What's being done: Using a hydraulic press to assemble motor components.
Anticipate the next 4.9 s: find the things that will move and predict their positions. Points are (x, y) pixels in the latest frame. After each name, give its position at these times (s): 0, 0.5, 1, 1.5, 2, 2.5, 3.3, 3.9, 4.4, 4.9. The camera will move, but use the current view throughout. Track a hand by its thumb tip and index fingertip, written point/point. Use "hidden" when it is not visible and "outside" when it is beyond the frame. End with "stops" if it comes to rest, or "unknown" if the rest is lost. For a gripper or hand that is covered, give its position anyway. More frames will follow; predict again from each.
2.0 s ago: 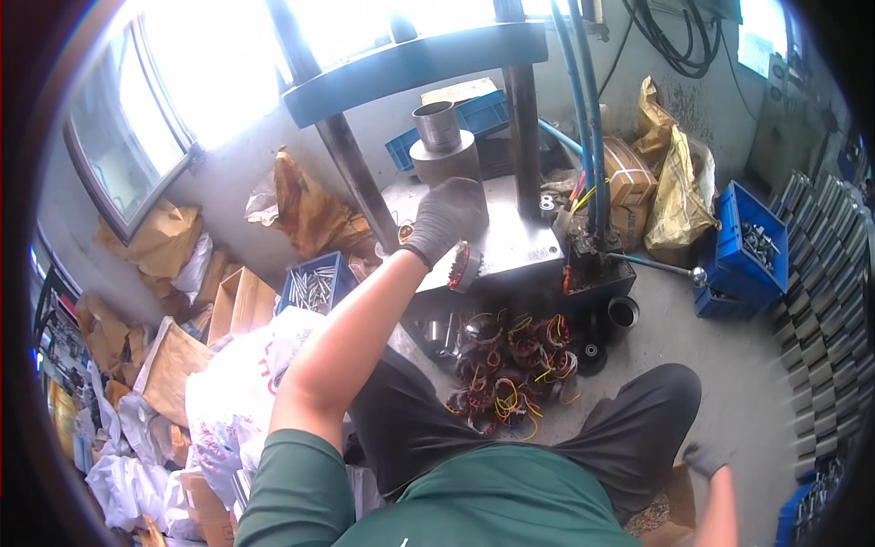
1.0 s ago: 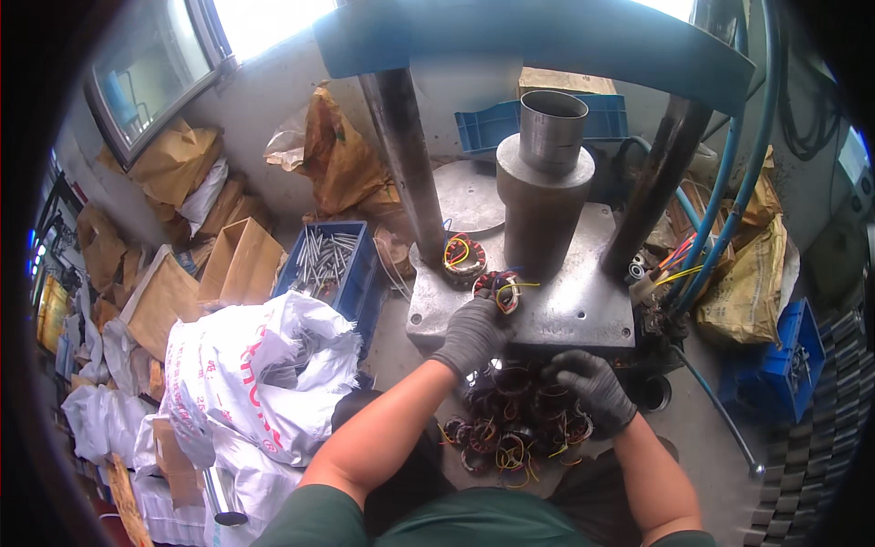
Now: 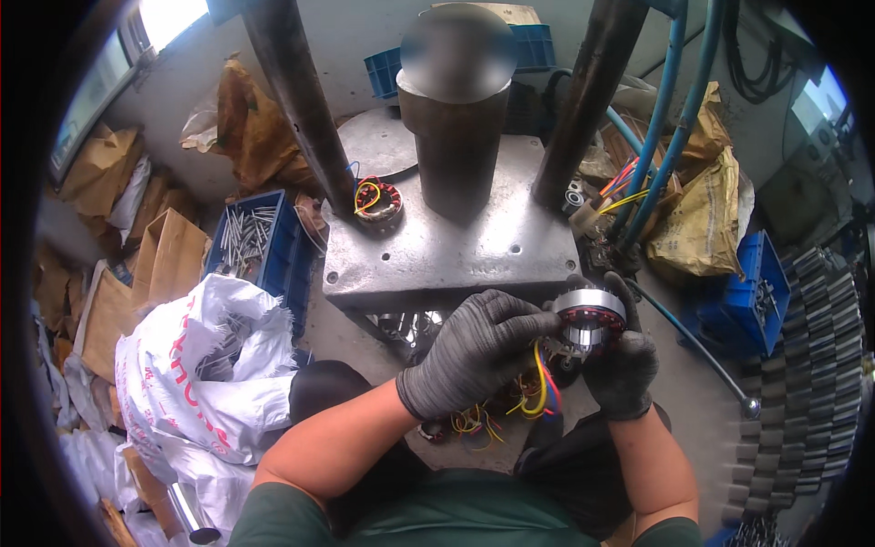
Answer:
wound motor stator with coloured wires: (589, 317) (561, 325) (555, 318) (532, 330) (555, 335) (530, 92) (461, 7) (462, 7) outside outside
left hand: (532, 355)/(559, 318) (540, 338)/(564, 310) (543, 338)/(548, 282) (525, 323)/(524, 293) (522, 377)/(558, 326) (493, 150)/(518, 87) (462, 20)/(447, 9) (441, 39)/outside (229, 320)/(219, 291) (145, 457)/(145, 458)
right hand: (631, 343)/(605, 273) (602, 321)/(565, 291) (560, 346)/(562, 287) (520, 368)/(539, 299) (578, 300)/(542, 303) (553, 291)/(516, 311) (471, 375)/(452, 336) (488, 418)/(477, 391) (549, 402)/(571, 385) (571, 362)/(565, 337)

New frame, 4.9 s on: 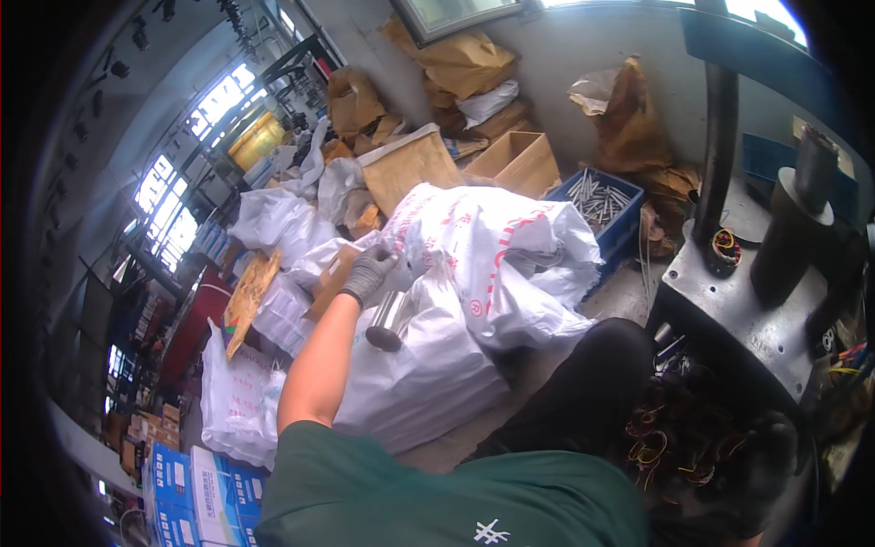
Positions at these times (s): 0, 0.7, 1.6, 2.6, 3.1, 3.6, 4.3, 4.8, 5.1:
shiny steel motor housing tube: (390, 320) (413, 246) (801, 413) (782, 374) (767, 342) (769, 319) (774, 303) (766, 301) (789, 250)
left hand: (395, 258)/(391, 259) (412, 269)/(421, 252) (768, 416)/(788, 388) (786, 362)/(790, 343) (748, 302)/(778, 346) (747, 279)/(779, 320) (763, 295)/(781, 300) (770, 347)/(778, 287) (789, 291)/(797, 224)
right hand: (759, 447)/(770, 425) (774, 435)/(778, 399) (780, 428)/(778, 406) (799, 420)/(776, 388) (765, 422)/(791, 388) (797, 453)/(806, 429) unknown

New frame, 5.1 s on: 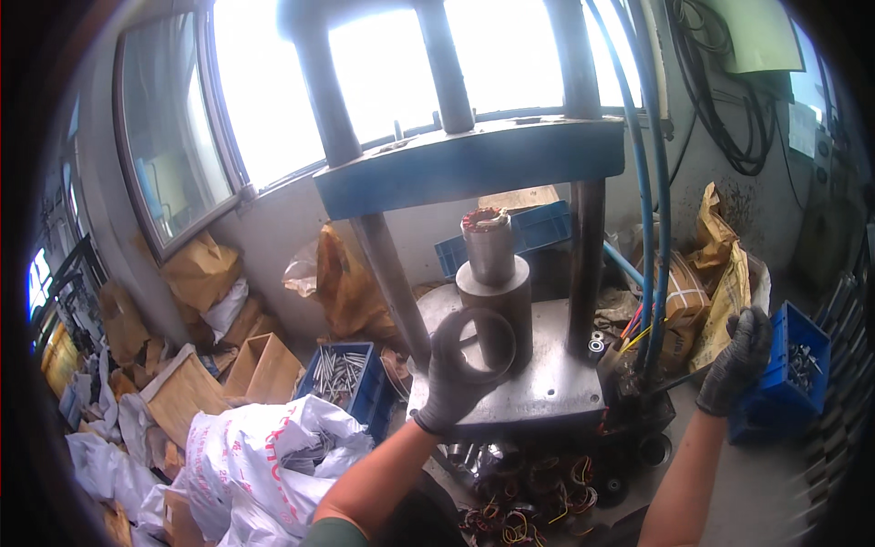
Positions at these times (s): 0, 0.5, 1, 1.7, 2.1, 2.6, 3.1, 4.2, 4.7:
shiny steel motor housing tube: (477, 346) (535, 251) (520, 207) (472, 188) (476, 189) (479, 190) (474, 190) (485, 198) (482, 202)
press control lever with ball knob: (688, 372) (688, 382) (683, 386) (687, 387) (691, 389) (690, 392) (688, 394) (679, 449) (684, 453)
left hand: (508, 366)/(478, 318) (535, 275)/(531, 206) (515, 234)/(507, 175) (488, 189)/(466, 177) (492, 195)/(464, 173) (493, 190)/(464, 165) (492, 187)/(460, 172) (514, 241)/(487, 222) (501, 244)/(488, 227)
right hand: (749, 318)/(751, 307) (765, 313)/(756, 301) (745, 313)/(739, 309) (734, 318)/(728, 321) (727, 321)/(727, 319) (722, 333)/(723, 326) (728, 342)/(724, 332) (662, 535)/(685, 517) (684, 520)/(692, 517)

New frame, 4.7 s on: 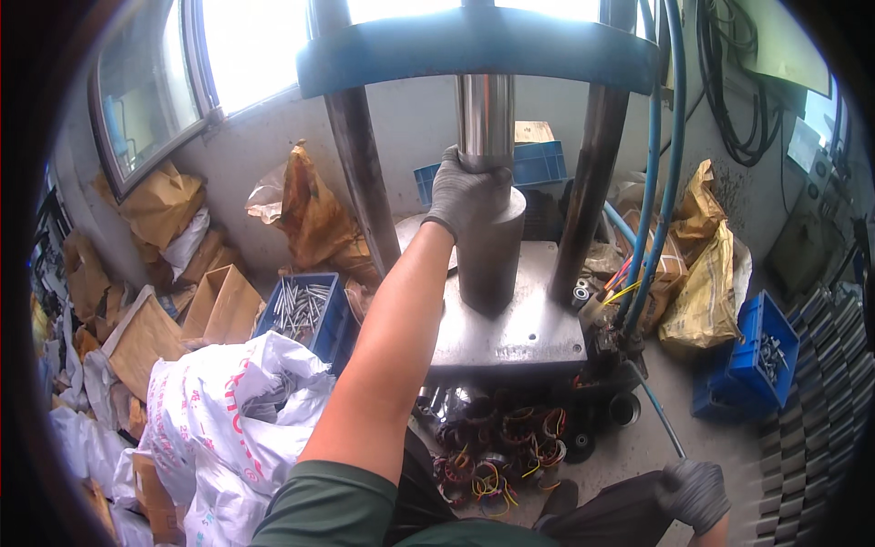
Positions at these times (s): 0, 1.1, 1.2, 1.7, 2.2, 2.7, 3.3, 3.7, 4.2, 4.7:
shiny steel motor housing tube: (485, 123) (488, 122) (487, 126) (487, 131) (489, 138) (492, 146) (492, 155) stops
press control lever with ball knob: (662, 417) (663, 401) (659, 415) (658, 414) (657, 414) (655, 411) (655, 399) stops
left hand: (501, 170)/(487, 151) (504, 155)/(486, 139) (513, 158)/(482, 131) (501, 157)/(474, 141) (504, 161)/(474, 139) (508, 165)/(480, 149) (513, 168)/(478, 147) (512, 168)/(477, 151) (511, 170)/(480, 156) (511, 171)/(481, 160)
right hand: (663, 486)/(671, 483) (693, 438)/(690, 423) (665, 484)/(669, 479) (662, 485)/(668, 482) (668, 487)/(671, 480) (668, 484)/(668, 475) (683, 465)/(678, 450) (676, 477)/(671, 467) (681, 472)/(675, 459) (684, 470)/(678, 462)

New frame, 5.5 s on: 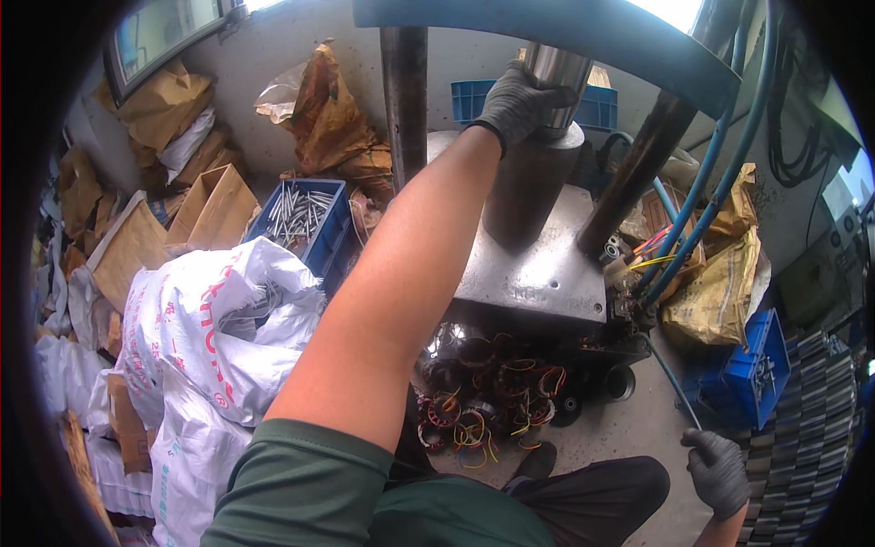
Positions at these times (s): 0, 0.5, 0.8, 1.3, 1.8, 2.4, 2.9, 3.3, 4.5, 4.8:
shiny steel motor housing tube: (555, 86) (554, 86) (552, 85) (546, 93) (472, 235) (496, 233) (500, 238) (505, 246) (439, 214) (468, 222)
short dull steel sleeve: (550, 131) (550, 131) (550, 131) (532, 206) (514, 275) (528, 284) (531, 289) (533, 276) (597, 184) (565, 111)
press control lever with ball knob: (675, 386) (676, 384) (710, 352) (712, 319) (686, 378) (715, 403) stops
left hand: (576, 99)/(537, 81) (573, 98)/(537, 83) (577, 103)/(539, 69) (566, 108)/(529, 70) (483, 232)/(479, 218) (503, 236)/(496, 212) (507, 243)/(495, 219) (493, 232)/(464, 215) (418, 203)/(437, 194) (462, 208)/(458, 194)
right hand: (691, 455)/(687, 442) (701, 450)/(696, 433) (783, 328)/(783, 307) (773, 239)/(774, 241) (711, 409)/(723, 388) (496, 298)/(539, 232) (502, 299)/(545, 242) (505, 289)/(536, 250) (590, 217)/(605, 185) (552, 133)/(579, 115)

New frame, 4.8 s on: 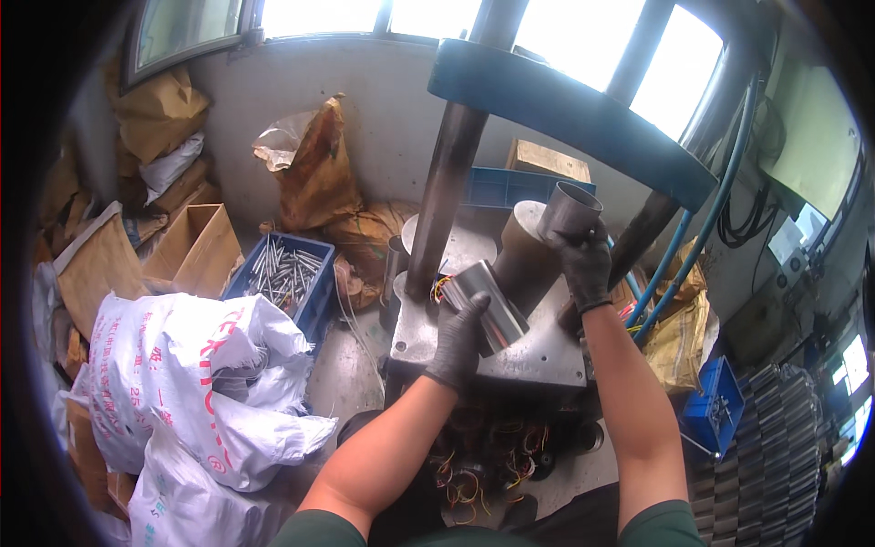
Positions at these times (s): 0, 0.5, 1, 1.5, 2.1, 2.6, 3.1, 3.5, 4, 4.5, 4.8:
shiny steel motor housing tube: (484, 306) (556, 367) (590, 458) outside outside outside outside outside outside outside outside
left hand: (483, 295)/(472, 279) (551, 396)/(556, 328) (508, 373)/(523, 342) (448, 350)/(450, 337) (438, 334)/(443, 328) (438, 330)/(437, 325) (438, 327)/(440, 321) (437, 325)/(437, 317) (437, 326)/(436, 318) (430, 323)/(427, 305) (432, 322)/(427, 306)
right hand: (554, 231)/(575, 215) (562, 369)/(545, 357) (600, 461)/(593, 451) outside outside outside outside outside outside outside outside

